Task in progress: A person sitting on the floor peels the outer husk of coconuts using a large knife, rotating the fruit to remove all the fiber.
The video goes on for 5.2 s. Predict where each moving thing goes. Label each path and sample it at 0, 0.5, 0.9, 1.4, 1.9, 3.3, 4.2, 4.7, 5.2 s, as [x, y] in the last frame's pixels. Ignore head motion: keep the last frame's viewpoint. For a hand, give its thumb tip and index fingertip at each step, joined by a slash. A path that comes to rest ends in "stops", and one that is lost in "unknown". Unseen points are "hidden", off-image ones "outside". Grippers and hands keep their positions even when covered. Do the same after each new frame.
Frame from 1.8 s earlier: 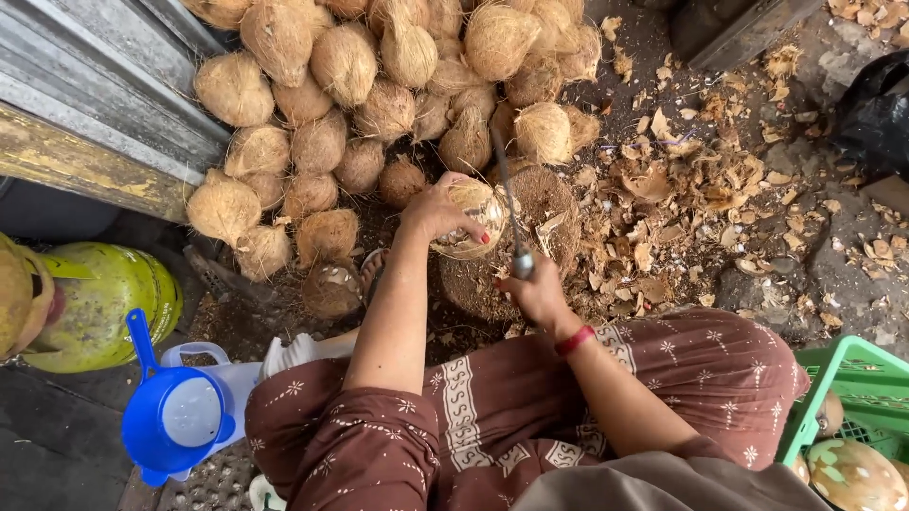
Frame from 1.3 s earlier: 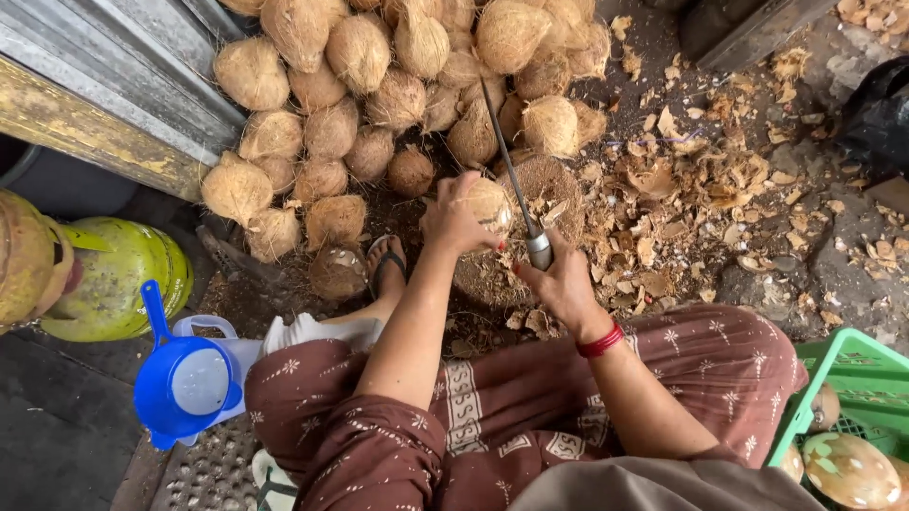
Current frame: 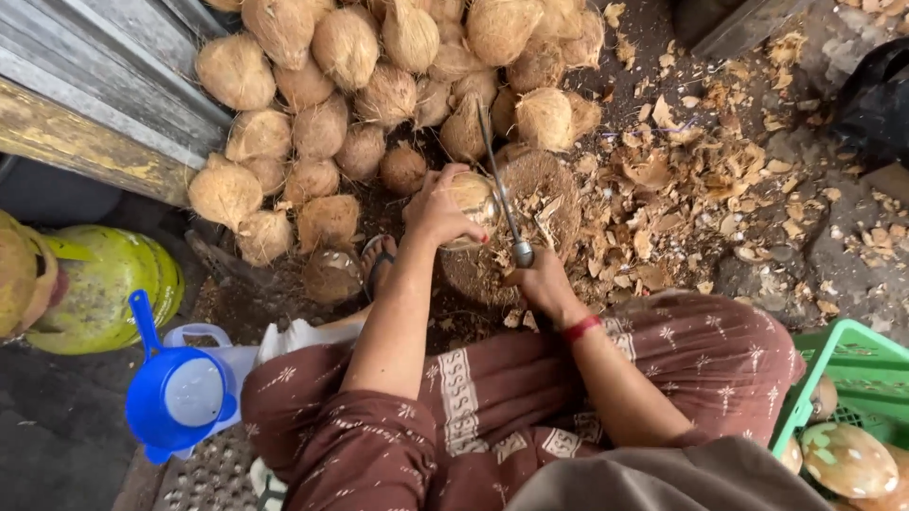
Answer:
large curved knife: [503, 192] [507, 207] [464, 217] [494, 210] [495, 207] [508, 214] [517, 198] [503, 194] [537, 195]
left hand: [477, 237]/[467, 173] [485, 242]/[465, 174] [485, 216]/[447, 166] [488, 236]/[463, 178] [490, 241]/[469, 186] [499, 235]/[467, 173] [489, 252]/[468, 183] [488, 253]/[471, 181] [498, 240]/[467, 182]
right hand: [506, 283]/[514, 273] [509, 284]/[516, 271] [495, 287]/[503, 274] [499, 265]/[510, 259] [502, 265]/[506, 257] [512, 289]/[518, 276] [516, 282]/[523, 274] [506, 284]/[514, 272] [522, 269]/[529, 271]

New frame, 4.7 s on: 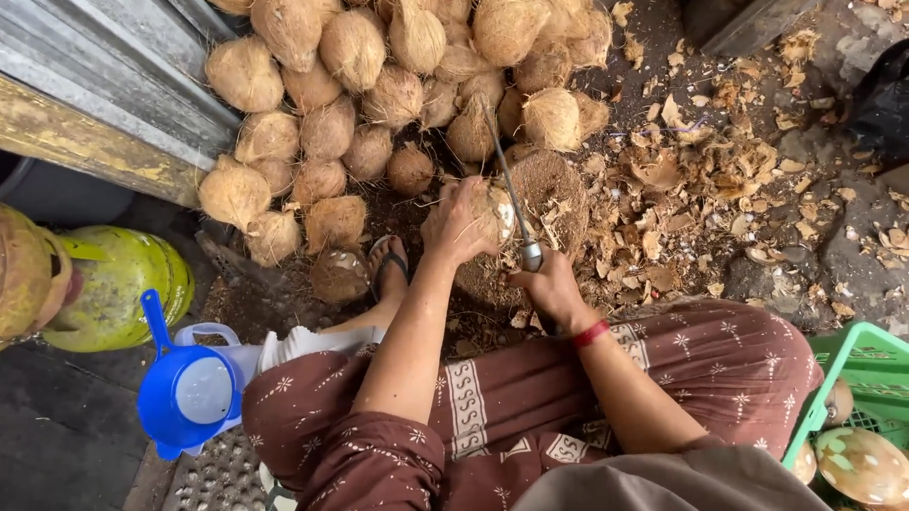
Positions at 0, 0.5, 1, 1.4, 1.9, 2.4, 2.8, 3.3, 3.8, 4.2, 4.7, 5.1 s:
partly peeled coconut: [481, 217] [484, 214] [488, 216] [489, 221] [491, 219] [483, 217] [490, 223] [491, 219] [495, 216] [492, 219] [498, 218] [502, 214]
large curved knife: [511, 192] [546, 193] [534, 202] [520, 204] [543, 208] [537, 196] [521, 190] [516, 205] [507, 206] [517, 208] [519, 203] [501, 226]
left hand: [496, 251]/[479, 178] [505, 238]/[475, 180] [487, 249]/[485, 177] [502, 249]/[499, 182] [491, 254]/[492, 183] [510, 243]/[472, 186] [510, 249]/[498, 183] [508, 253]/[488, 182] [515, 246]/[485, 183] [512, 240]/[487, 181] [516, 245]/[493, 184] [504, 246]/[496, 185]
right hand: [513, 282]/[522, 270] [529, 267]/[536, 270] [531, 279]/[529, 276] [518, 279]/[524, 278] [525, 263]/[533, 257] [531, 273]/[535, 265] [523, 272]/[530, 262] [522, 277]/[527, 259] [528, 287]/[530, 271] [516, 281]/[530, 266] [529, 276]/[533, 266] [525, 262]/[535, 254]

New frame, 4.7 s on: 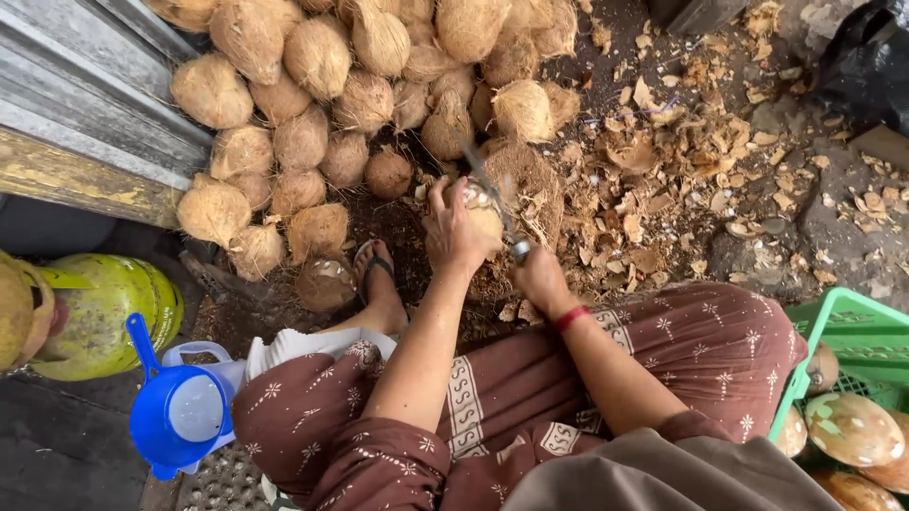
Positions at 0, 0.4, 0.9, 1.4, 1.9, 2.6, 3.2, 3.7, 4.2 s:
partly peeled coconut: [474, 217] [479, 212] [473, 221] [474, 204] [476, 208] [464, 199] [474, 201] [472, 211] [466, 215]
large curved knife: [496, 200] [477, 225] [490, 199] [506, 178] [479, 185] [511, 211] [517, 208] [493, 184] [493, 193]
left hand: [494, 242]/[466, 183] [484, 244]/[471, 183] [488, 242]/[468, 183] [502, 229]/[462, 169] [500, 231]/[463, 173] [495, 225]/[465, 165] [498, 222]/[464, 162] [488, 239]/[463, 179] [489, 242]/[458, 180]
right hand: [510, 271]/[514, 262] [503, 259]/[513, 251] [511, 261]/[513, 253] [512, 246]/[521, 242] [501, 277]/[511, 266] [512, 256]/[519, 251] [509, 258]/[517, 255] [509, 260]/[512, 246] [504, 272]/[510, 259]

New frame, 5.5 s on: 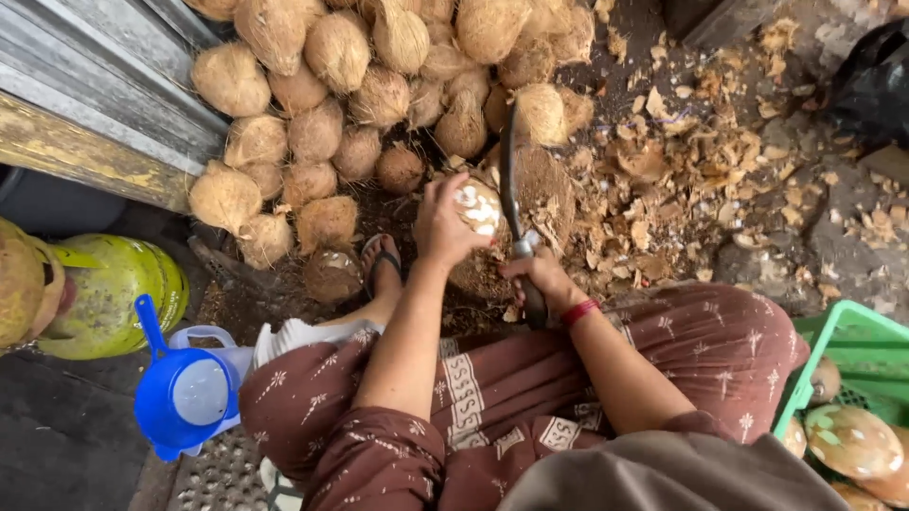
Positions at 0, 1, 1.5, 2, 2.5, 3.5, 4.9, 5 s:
partly peeled coconut: [472, 212] [491, 215] [474, 210] [479, 214] [492, 217] [491, 208] [495, 212] [487, 206]
large curved knife: [508, 192] [531, 198] [517, 194] [491, 177] [509, 184] [530, 189] [549, 193] [535, 192]
left hand: [488, 236]/[466, 174] [501, 240]/[480, 177] [501, 235]/[446, 189] [494, 241]/[472, 168] [499, 227]/[493, 186] [511, 233]/[486, 172] [506, 236]/[492, 180] [501, 235]/[474, 175]
right hand: [506, 270]/[512, 269] [525, 253]/[536, 248] [524, 273]/[535, 262] [510, 255]/[518, 240] [523, 273]/[536, 250] [526, 275]/[536, 273] [537, 272]/[544, 267] [537, 276]/[555, 270]

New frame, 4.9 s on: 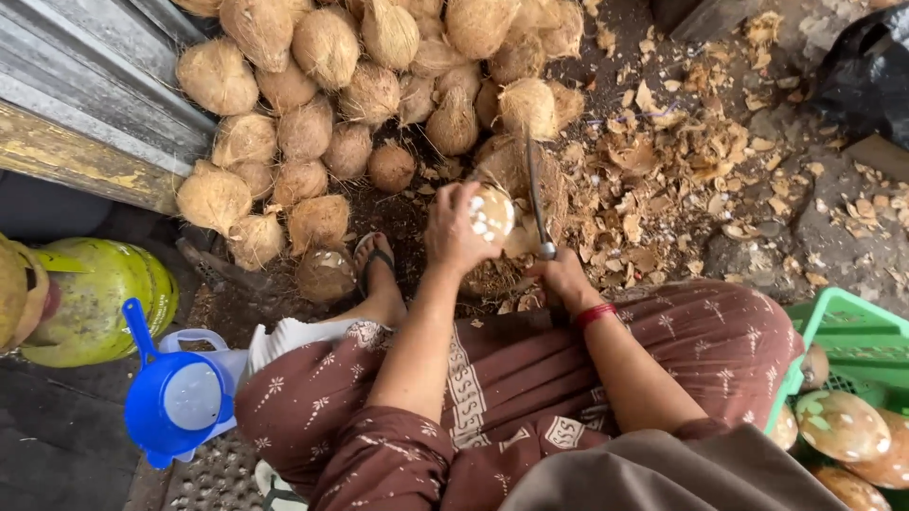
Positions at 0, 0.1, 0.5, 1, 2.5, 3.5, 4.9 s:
partly peeled coconut: [483, 216] [475, 211] [468, 211] stops
large curved knife: [535, 196] [522, 195] [527, 221] [485, 193] [493, 189] [505, 193] [490, 192]
left hand: [494, 240]/[478, 184] [489, 239]/[461, 180] [495, 238]/[453, 186] [504, 231]/[447, 180] [482, 236]/[463, 182] [480, 230]/[446, 178] [484, 239]/[461, 184]
right hand: [526, 274]/[533, 270] [526, 279]/[543, 273] [502, 250]/[516, 243] [495, 269]/[498, 255] [487, 271]/[494, 262] [496, 273]/[505, 260] [500, 276]/[506, 260]

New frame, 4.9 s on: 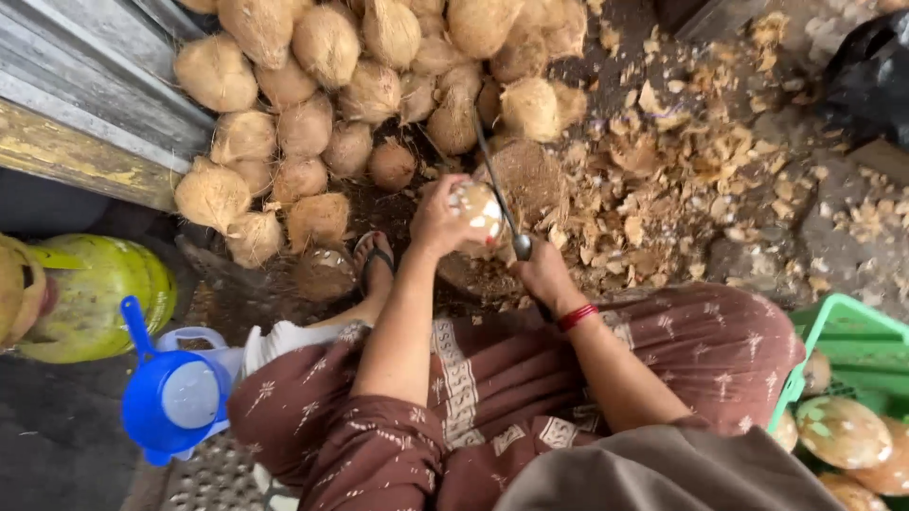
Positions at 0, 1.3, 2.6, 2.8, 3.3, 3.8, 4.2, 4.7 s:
large curved knife: [497, 187] [494, 190] [512, 187] [529, 144] [486, 183] [490, 178] [542, 180] [524, 196]
left hand: [490, 236]/[467, 180] [487, 245]/[470, 179] [484, 229]/[453, 177] [499, 233]/[453, 184] [506, 235]/[462, 192] [504, 239]/[466, 201] [485, 248]/[474, 183] [486, 243]/[473, 182]
right hand: [505, 274]/[512, 257] [505, 275]/[509, 244] [513, 282]/[519, 257] [522, 245]/[533, 233] [499, 276]/[510, 257] [512, 278]/[512, 243] [532, 268]/[545, 257] [519, 276]/[526, 271]

